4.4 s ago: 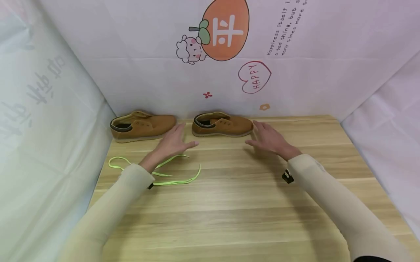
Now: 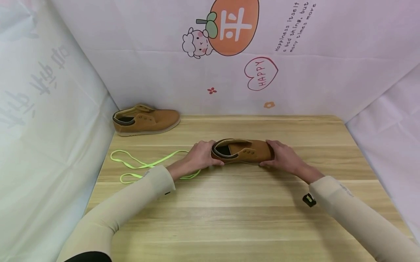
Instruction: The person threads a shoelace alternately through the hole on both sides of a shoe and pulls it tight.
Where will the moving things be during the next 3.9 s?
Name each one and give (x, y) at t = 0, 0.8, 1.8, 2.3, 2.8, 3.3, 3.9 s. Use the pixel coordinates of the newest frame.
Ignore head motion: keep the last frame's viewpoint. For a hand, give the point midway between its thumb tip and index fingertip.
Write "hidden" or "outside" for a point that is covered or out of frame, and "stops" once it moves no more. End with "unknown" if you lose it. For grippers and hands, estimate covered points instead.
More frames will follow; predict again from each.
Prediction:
neon green shoelace: (181, 178) (181, 178) (181, 178) (181, 178) (188, 179) (191, 180) (190, 186)
left hand: (224, 155) (226, 151) (246, 152) (242, 158) stops
right hand: (268, 152) (271, 152) (219, 182) (207, 172) (206, 168) (211, 170) (223, 183)

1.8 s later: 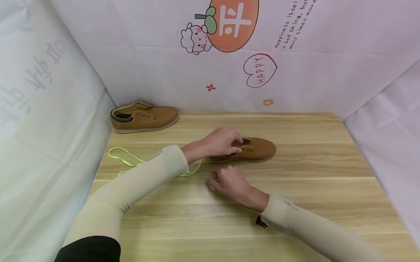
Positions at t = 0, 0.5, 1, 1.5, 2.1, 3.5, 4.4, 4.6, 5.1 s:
neon green shoelace: (185, 175) (185, 175) (186, 176) (189, 177) (188, 183) (217, 182) stops
left hand: (245, 149) (241, 156) (240, 156) (240, 156) (242, 157) (246, 155) stops
right hand: (217, 180) (206, 170) (205, 165) (210, 168) (222, 181) (259, 165) (260, 161) stops

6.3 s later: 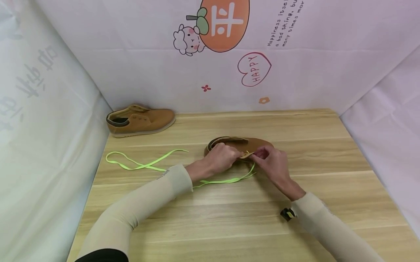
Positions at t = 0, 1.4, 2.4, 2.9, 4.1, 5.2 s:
neon green shoelace: (218, 182) (219, 182) (221, 174) (227, 171) (242, 161) (251, 152)
right hand: (258, 154) (253, 154) (261, 139) (266, 134) (285, 109) (329, 70)

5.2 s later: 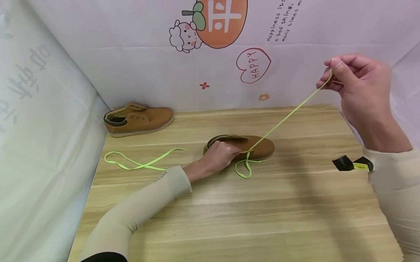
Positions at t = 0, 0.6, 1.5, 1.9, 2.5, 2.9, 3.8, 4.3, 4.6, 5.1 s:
left hand: (244, 153) (245, 145) (244, 135) (244, 137) (239, 132) stops
right hand: (331, 66) (308, 88) (277, 120) (270, 126) (261, 133) (255, 138) (251, 136) stops

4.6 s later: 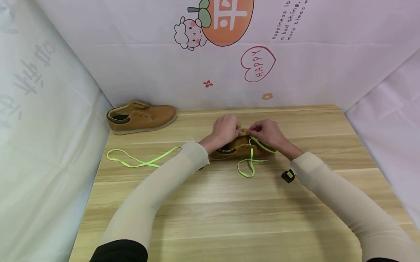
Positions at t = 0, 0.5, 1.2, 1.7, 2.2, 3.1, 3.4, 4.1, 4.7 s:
neon green shoelace: (252, 151) (252, 151) (252, 151) (253, 151) (252, 151) (252, 149) (252, 148) (251, 144) (250, 142)
right hand: (253, 132) (252, 134) (252, 137) (251, 135) (255, 124) (285, 90) (292, 80) (307, 61) (319, 49)

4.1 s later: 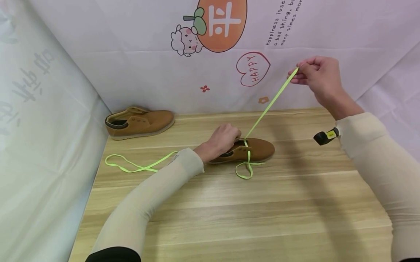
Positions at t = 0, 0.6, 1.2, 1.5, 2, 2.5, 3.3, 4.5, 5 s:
neon green shoelace: (247, 146) (247, 145) (246, 144) (246, 144) (247, 144) (246, 144) (250, 151) (251, 162) (252, 162)
left hand: (241, 140) (242, 140) (242, 140) (244, 139) (246, 141) (247, 150) stops
right hand: (299, 66) (310, 54) (303, 68) (305, 66) (306, 69) (310, 87) (278, 135) (253, 155) (252, 153)

